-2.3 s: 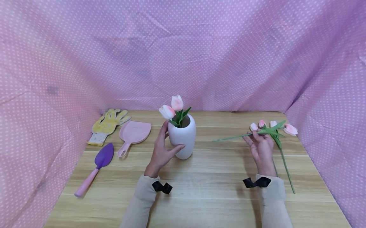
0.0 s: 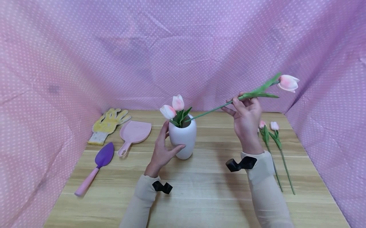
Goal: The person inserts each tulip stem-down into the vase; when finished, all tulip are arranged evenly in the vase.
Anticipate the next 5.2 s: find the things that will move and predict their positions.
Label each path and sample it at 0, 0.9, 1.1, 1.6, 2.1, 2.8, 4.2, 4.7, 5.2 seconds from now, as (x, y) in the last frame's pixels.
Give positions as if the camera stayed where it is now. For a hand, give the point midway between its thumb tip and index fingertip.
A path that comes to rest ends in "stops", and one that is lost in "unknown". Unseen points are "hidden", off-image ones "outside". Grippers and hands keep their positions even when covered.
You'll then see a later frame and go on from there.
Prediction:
pink-white tulip with wide bloom: (245, 97) (229, 92) (220, 94) (206, 92) (200, 89) (188, 95) (187, 106) stops
right hand: (236, 95) (217, 94) (208, 97) (195, 98) (189, 98) (182, 106) (195, 106) (212, 103) (236, 105)

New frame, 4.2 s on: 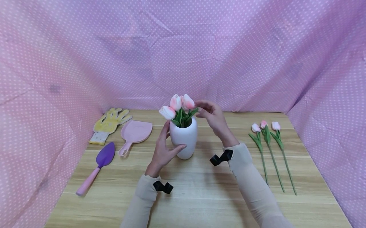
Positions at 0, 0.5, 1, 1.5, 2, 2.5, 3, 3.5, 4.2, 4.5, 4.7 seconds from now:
right hand: (196, 106) (213, 103) (237, 104) (259, 113) (265, 125) (265, 138) (263, 145) (261, 154) stops

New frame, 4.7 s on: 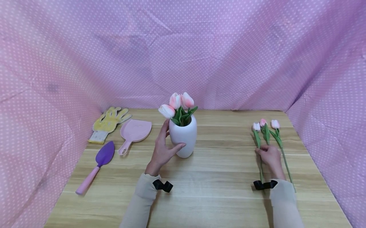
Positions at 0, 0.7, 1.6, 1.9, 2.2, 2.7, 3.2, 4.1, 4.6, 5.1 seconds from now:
pale pink tulip: (259, 148) (257, 146) (256, 143) (257, 142) (258, 142) (263, 141) (266, 139) (272, 133) (272, 123) (261, 110)
right hand: (258, 150) (255, 149) (255, 144) (256, 142) (258, 142) (263, 140) (267, 139) (272, 129) (271, 121) (261, 107)

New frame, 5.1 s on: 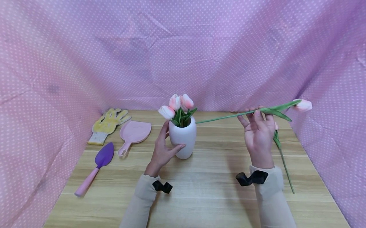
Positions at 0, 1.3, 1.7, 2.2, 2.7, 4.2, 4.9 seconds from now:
pale pink tulip: (259, 110) (225, 93) (218, 94) (213, 97) (205, 104) (189, 115) (189, 115)
right hand: (259, 108) (220, 92) (210, 96) (202, 103) (196, 112) (211, 114) (240, 115)

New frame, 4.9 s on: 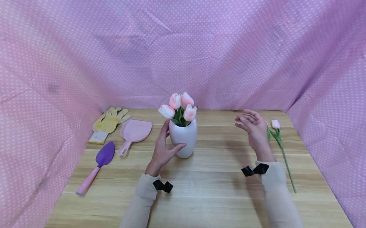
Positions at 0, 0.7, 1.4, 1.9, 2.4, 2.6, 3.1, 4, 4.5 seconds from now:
pink tulip with narrow bloom: (269, 138) (269, 138) (269, 138) (269, 138) (269, 138) (269, 146) (269, 145) (266, 145) (264, 142)
right hand: (242, 114) (269, 121) (278, 133) (273, 142) (270, 147) (270, 147) (270, 146) (265, 147) (264, 144)

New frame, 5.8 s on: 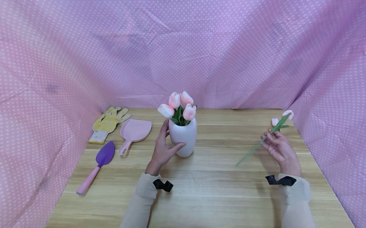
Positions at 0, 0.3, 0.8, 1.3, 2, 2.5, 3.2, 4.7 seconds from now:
pink tulip with narrow bloom: (270, 134) (270, 134) (270, 133) (270, 132) (270, 125) (260, 118) (249, 109) (216, 103)
right hand: (270, 134) (269, 134) (269, 133) (269, 131) (270, 122) (258, 115) (244, 108) (201, 109)

